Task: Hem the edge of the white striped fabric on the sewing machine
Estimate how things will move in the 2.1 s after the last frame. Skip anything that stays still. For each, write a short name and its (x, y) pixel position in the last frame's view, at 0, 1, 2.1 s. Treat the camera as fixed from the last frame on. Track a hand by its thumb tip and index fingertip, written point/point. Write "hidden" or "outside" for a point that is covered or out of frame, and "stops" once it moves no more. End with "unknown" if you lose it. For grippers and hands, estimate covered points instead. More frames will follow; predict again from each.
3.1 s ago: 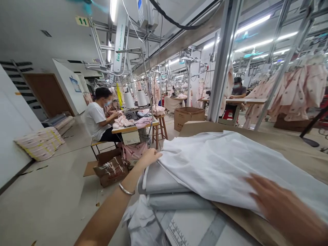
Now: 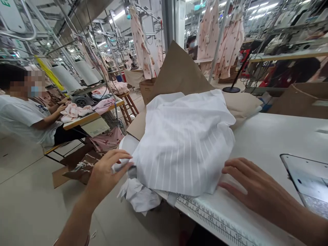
white striped fabric: (184, 143) (186, 117) (187, 103)
left hand: (131, 163)/(131, 159) (143, 133)/(146, 132) (120, 99)/(128, 97)
right hand: (221, 182)/(221, 173) (216, 139)/(220, 138) (184, 128)/(184, 130)

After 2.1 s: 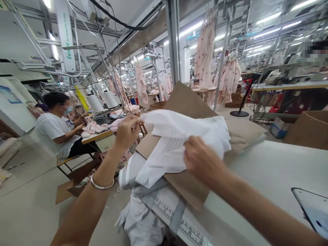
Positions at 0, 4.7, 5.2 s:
white striped fabric: (190, 130) (200, 170) (227, 182)
left hand: (138, 124)/(144, 123) outside outside

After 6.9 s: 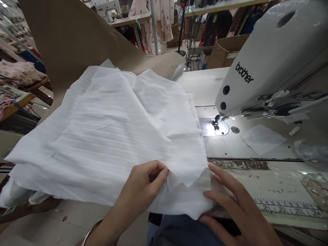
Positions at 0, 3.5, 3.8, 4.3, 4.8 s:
white striped fabric: (120, 140) (131, 124) (135, 114) (149, 114) (155, 113)
left hand: (169, 171)/(168, 181) (180, 142)/(178, 135) (209, 128)/(207, 126) (214, 134)/(215, 136) (223, 142)/(231, 133)
right hand: (208, 209)/(205, 196) (227, 179)/(215, 171) (219, 174)/(212, 157) (234, 176)/(224, 165) (230, 176)/(224, 164)

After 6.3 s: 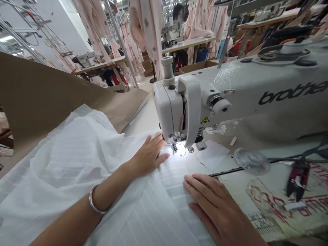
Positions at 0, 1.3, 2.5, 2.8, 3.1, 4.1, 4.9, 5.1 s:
white striped fabric: (97, 174) (78, 185) stops
tiny metal ring: hidden hidden (227, 116) (228, 176) (205, 189) (175, 175) (177, 178) (178, 181)
short white ribbon strip: hidden hidden hidden hidden hidden (179, 179) (180, 178) (179, 191)
left hand: (169, 154)/(167, 148) outside (228, 170)/(229, 167) (242, 182)/(226, 178) (216, 192)/(198, 191) (176, 174)/(177, 176) (178, 177)/(177, 181) (180, 183)/(177, 185)
right hand: (196, 201)/(184, 184) (241, 135)/(231, 137) (224, 119)/(227, 120) (234, 182)/(227, 180) (245, 137)/(240, 137) (193, 189)/(182, 181) (184, 184)/(180, 179) (181, 182)/(181, 182)

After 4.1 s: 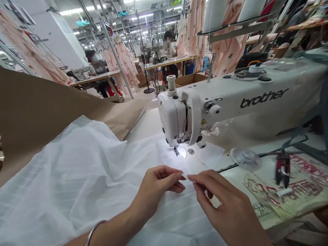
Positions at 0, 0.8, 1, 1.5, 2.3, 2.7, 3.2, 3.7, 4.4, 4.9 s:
tiny metal ring: (182, 174) (184, 176) (185, 179) (185, 178) (186, 182) (182, 181) hidden hidden hidden hidden
short white ribbon strip: (186, 176) (187, 176) (187, 188) (186, 182) (187, 183) (183, 184) (182, 179) (184, 184) (185, 195) (185, 189)
left hand: (183, 172)/(183, 175) (185, 175)/(184, 179) (188, 179)/(184, 183) (186, 178)/(186, 180) (187, 182)/(186, 183) (183, 180)/(181, 182) (176, 179)/(180, 182) (183, 180)/(181, 176) (186, 196)/(183, 192) (186, 189)/(181, 187)
right hand: (199, 184)/(189, 178) (191, 179)/(186, 177) (187, 179)/(187, 180) (186, 178)/(185, 184) (188, 181)/(188, 188) (185, 183)/(185, 184) (184, 182)/(183, 177) (183, 186)/(183, 189) (186, 190)/(186, 199) (187, 187)/(188, 193)

